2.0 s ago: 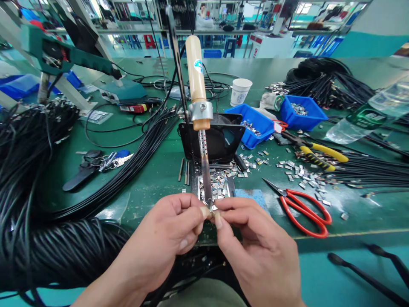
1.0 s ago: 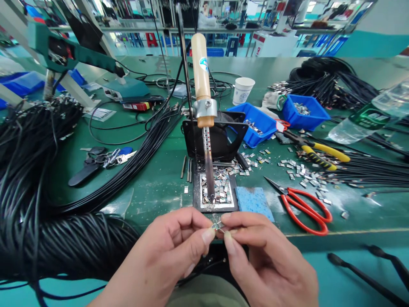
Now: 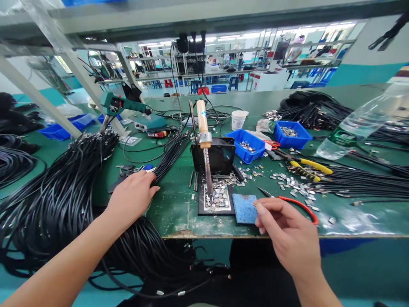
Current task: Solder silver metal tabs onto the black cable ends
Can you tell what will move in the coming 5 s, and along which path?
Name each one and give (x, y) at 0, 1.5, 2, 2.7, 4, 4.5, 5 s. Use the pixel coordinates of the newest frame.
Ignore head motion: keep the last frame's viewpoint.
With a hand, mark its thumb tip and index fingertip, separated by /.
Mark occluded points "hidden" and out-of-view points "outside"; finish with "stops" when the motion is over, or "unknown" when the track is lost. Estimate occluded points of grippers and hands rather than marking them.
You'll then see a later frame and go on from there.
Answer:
black cable with silver connector: hidden (127, 242) (189, 232) (217, 259) (221, 264) (221, 266) (222, 261)
thin silver solder wire: hidden hidden outside (243, 253) (249, 287) (241, 297) (244, 283)
left hand: (157, 185)/(156, 183) (115, 245)/(124, 235) (191, 232)/(195, 251) (216, 260)/(213, 281) (216, 257)/(220, 280) (219, 262)/(218, 285) (217, 257)/(217, 276)
right hand: (257, 204)/(258, 213) (121, 221)/(128, 237) outside (228, 247)/(235, 272) (227, 268)/(217, 267) (235, 264)/(224, 279) (228, 252)/(232, 275)

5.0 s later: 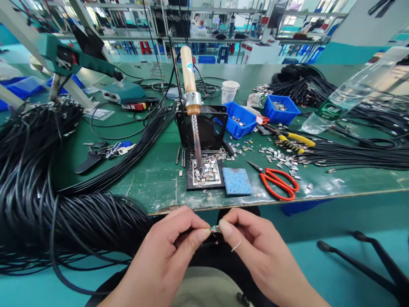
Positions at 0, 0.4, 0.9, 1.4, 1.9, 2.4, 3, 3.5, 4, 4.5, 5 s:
black cable with silver connector: (213, 230) (213, 228) (212, 229) (212, 224) (212, 223) (212, 220) (210, 212) (207, 200) (206, 194) (205, 192) (203, 187)
thin silver solder wire: (236, 246) (232, 243) (231, 242) (231, 238) (230, 235) (229, 232) (228, 222) (214, 199) (213, 195) (208, 193) (207, 190)
left hand: (208, 227)/(209, 244) (212, 225)/(211, 237) (212, 223)/(209, 236) (214, 219)/(209, 229) (215, 219)/(208, 227) (214, 216)/(208, 226) (210, 211)/(205, 218) (207, 198)/(202, 205) (204, 192)/(201, 198) (205, 189)/(202, 196) (204, 185)/(201, 191)
right hand: (220, 221)/(223, 241) (218, 220)/(221, 239) (216, 219)/(220, 238) (218, 216)/(221, 234) (217, 214)/(221, 232) (216, 212)/(219, 230) (219, 210)/(220, 216) (220, 208)/(215, 210) (219, 207)/(212, 198) (216, 201)/(210, 197) (214, 199)/(209, 196)

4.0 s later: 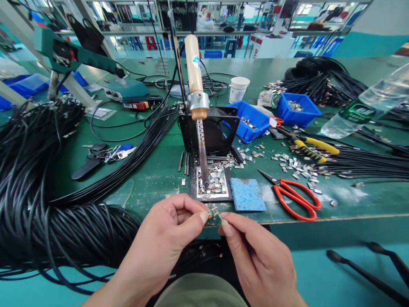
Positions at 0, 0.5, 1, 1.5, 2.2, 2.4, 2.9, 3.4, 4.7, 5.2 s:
black cable with silver connector: (211, 214) (210, 212) (208, 205) (209, 203) (207, 196) stops
thin silver solder wire: (219, 216) (214, 213) (213, 209) (212, 206) (210, 200) (210, 199) stops
left hand: (209, 211)/(205, 219) (210, 208)/(207, 217) (210, 203)/(205, 211) (210, 203)/(206, 210) (209, 195)/(202, 202) stops
right hand: (227, 230)/(218, 221) (224, 224)/(216, 221) (221, 221)/(215, 219) (221, 217)/(215, 215) (219, 211)/(213, 209) (218, 209)/(212, 207) (217, 206)/(210, 205) stops

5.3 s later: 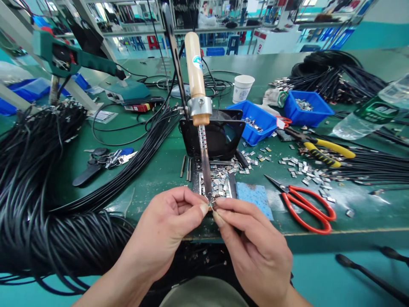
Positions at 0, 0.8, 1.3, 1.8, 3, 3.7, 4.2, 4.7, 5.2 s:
black cable with silver connector: (210, 205) (210, 205) (210, 205) (210, 205) (219, 269) (225, 283) (225, 280) (225, 275) (227, 275)
thin silver solder wire: (212, 208) (212, 208) (212, 208) (213, 209) (225, 259) (233, 268) (235, 267) (230, 263) (230, 263)
left hand: (212, 206)/(203, 212) (212, 204)/(205, 211) (212, 202)/(205, 211) (211, 201)/(203, 211) (222, 272)/(223, 277) (226, 286)/(229, 305) (227, 283)/(239, 290) (227, 277)/(229, 279) (228, 278)/(236, 295)
right hand: (221, 218)/(214, 216) (221, 217)/(215, 216) (221, 218)/(215, 218) (222, 220)/(216, 219) (238, 264)/(236, 277) (241, 273)/(242, 290) (241, 271)/(243, 289) (237, 271)/(240, 284) (240, 274)/(244, 287)

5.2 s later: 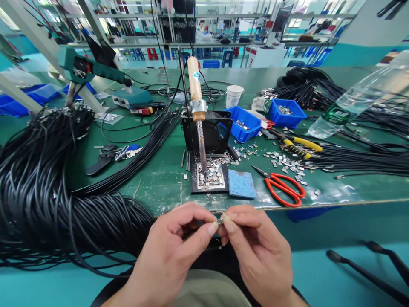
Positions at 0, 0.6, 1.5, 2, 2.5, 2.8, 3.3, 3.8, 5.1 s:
black cable with silver connector: hidden hidden hidden hidden (108, 217) (127, 208) (213, 231) (215, 231) (213, 210)
thin silver solder wire: (221, 215) (220, 214) hidden hidden hidden (229, 251) hidden hidden hidden
left hand: (219, 224)/(225, 232) (221, 223)/(219, 229) (146, 164)/(148, 159) unknown
right hand: (228, 224)/(229, 224) (227, 220)/(228, 224) (242, 200)/(241, 204) (211, 227)/(211, 234) (96, 213)/(114, 226) outside/(143, 293) (225, 229)/(225, 232) (224, 217)/(226, 233) unknown

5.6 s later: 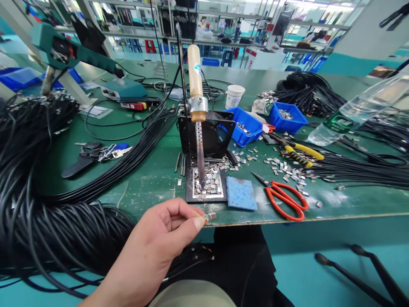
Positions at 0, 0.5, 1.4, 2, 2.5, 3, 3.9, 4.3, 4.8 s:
black cable with silver connector: (207, 218) (205, 207) (203, 194) stops
thin silver solder wire: hidden (217, 215) (207, 194) stops
left hand: (207, 214)/(200, 226) (206, 199)/(199, 211) (204, 188)/(195, 200) stops

